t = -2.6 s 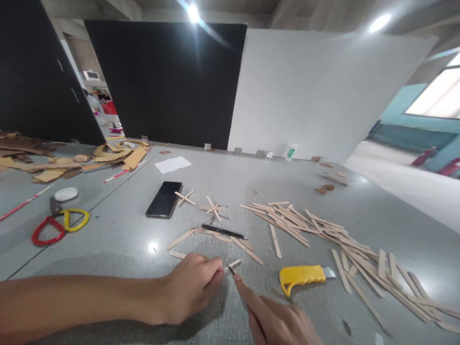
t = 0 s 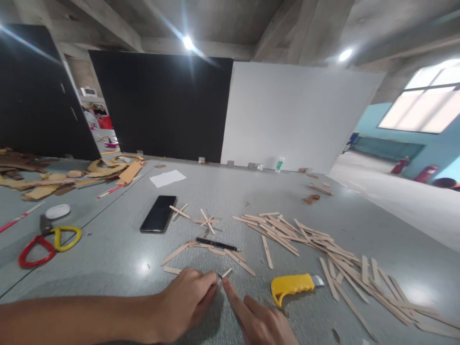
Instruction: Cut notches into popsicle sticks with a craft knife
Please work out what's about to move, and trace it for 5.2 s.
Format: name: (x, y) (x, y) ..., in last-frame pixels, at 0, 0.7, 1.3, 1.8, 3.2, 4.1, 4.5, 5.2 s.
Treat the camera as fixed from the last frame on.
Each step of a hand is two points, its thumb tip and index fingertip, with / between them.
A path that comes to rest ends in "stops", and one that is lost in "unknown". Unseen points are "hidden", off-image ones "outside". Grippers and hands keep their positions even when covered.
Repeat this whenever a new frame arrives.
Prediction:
slim metal craft knife: (221, 278) (220, 279) (220, 280) (223, 281) (222, 279) (235, 291) (231, 293) (230, 289)
left hand: (214, 286)/(206, 302) (214, 285)/(204, 299) (214, 285)/(205, 299) (214, 285)/(204, 298) (212, 284)/(205, 299) (212, 279)/(203, 295) stops

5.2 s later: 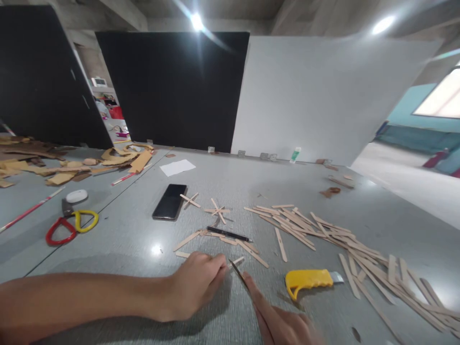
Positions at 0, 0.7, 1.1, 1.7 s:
right hand: (272, 320)/(248, 274) (258, 295)/(240, 266) (271, 316)/(249, 274) unknown

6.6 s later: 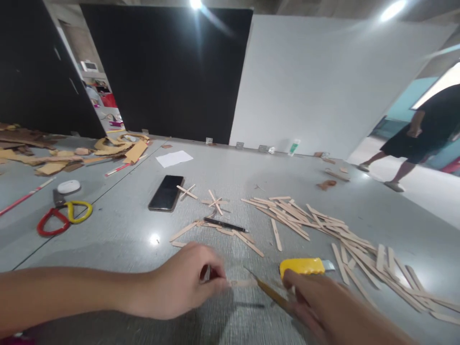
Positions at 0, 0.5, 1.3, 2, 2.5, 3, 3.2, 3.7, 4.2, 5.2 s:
wooden popsicle stick: (239, 284) (238, 292) (231, 291) (224, 281) stops
slim metal craft knife: (271, 286) (271, 306) (271, 306) hidden hidden hidden hidden hidden hidden hidden
yellow utility knife: (306, 252) (303, 244) (324, 263) (283, 260) (279, 263) (277, 268) (278, 266) (279, 264) (279, 264) (280, 278)
left hand: (228, 283)/(219, 294) (233, 311)/(227, 304) (226, 324)/(247, 288) (230, 312)/(239, 275) (231, 312)/(236, 276) (231, 313)/(235, 275) (230, 314)/(236, 276) (228, 316)/(238, 276) (229, 315)/(237, 276) (228, 303)/(236, 280)

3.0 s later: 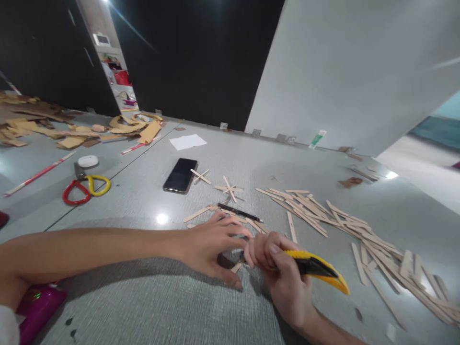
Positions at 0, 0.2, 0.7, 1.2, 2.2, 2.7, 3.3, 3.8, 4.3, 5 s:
wooden popsicle stick: (236, 267) (236, 267) (236, 268) (236, 268) (235, 267) (237, 269) (235, 264) (233, 258) stops
yellow utility knife: (303, 264) (304, 262) (306, 260) (306, 261) (305, 273) (306, 276) (307, 279) (312, 273) (303, 267) (300, 280)
left hand: (244, 297)/(249, 263) (243, 298)/(249, 264) (240, 300)/(251, 264) (242, 300)/(251, 264) (241, 288)/(248, 268) (240, 290)/(252, 266) (241, 285)/(254, 262) (239, 286)/(255, 258) unknown

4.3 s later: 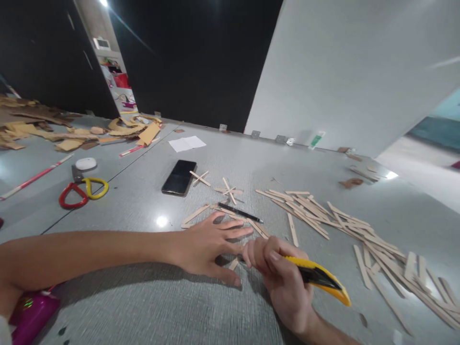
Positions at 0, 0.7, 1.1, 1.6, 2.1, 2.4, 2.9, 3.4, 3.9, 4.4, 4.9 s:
wooden popsicle stick: (233, 262) (234, 263) (234, 259) (232, 263) (234, 263) (233, 263) (234, 264) (236, 267) (234, 260) (234, 265) (239, 290)
yellow utility knife: (305, 271) (302, 284) (304, 287) (303, 268) (303, 270) (304, 270) (303, 274) (307, 283) (314, 286) (361, 290) (307, 312)
right hand: (270, 245)/(277, 276) (262, 252)/(270, 284) (267, 254)/(277, 284) (269, 245)/(277, 274) (270, 245)/(278, 275) (271, 246)/(278, 276) (263, 250)/(275, 278) (264, 253)/(277, 280) (273, 259)/(281, 289) (292, 267)/(288, 262) (266, 291)/(255, 287)

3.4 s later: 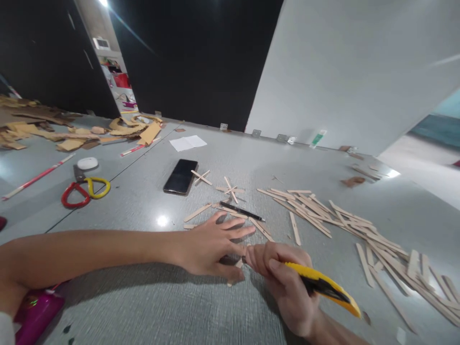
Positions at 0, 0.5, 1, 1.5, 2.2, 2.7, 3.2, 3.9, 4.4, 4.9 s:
wooden popsicle stick: (238, 265) (236, 259) (236, 264) (242, 289) (240, 291) (240, 290) (240, 291) (242, 293) (246, 298) (247, 299)
yellow utility knife: (310, 281) (318, 284) (366, 287) (311, 310) (299, 314) (295, 315) (297, 317) (301, 322) (301, 326) (323, 320)
left hand: (244, 285)/(243, 269) (242, 281)/(258, 254) (245, 297)/(259, 251) (247, 331)/(273, 274) (244, 328)/(269, 277) (244, 329)/(267, 282) (246, 332)/(273, 281) (247, 329)/(263, 287) (246, 328)/(269, 286) (248, 326)/(264, 289)
right hand: (267, 252)/(280, 279) (276, 257)/(285, 287) (296, 265)/(291, 260) (269, 289)/(258, 286) (256, 294)/(257, 295) (258, 293)/(255, 294) (255, 288)/(252, 295) (264, 300)/(258, 301) (269, 306)/(262, 307) (265, 292)/(261, 299)

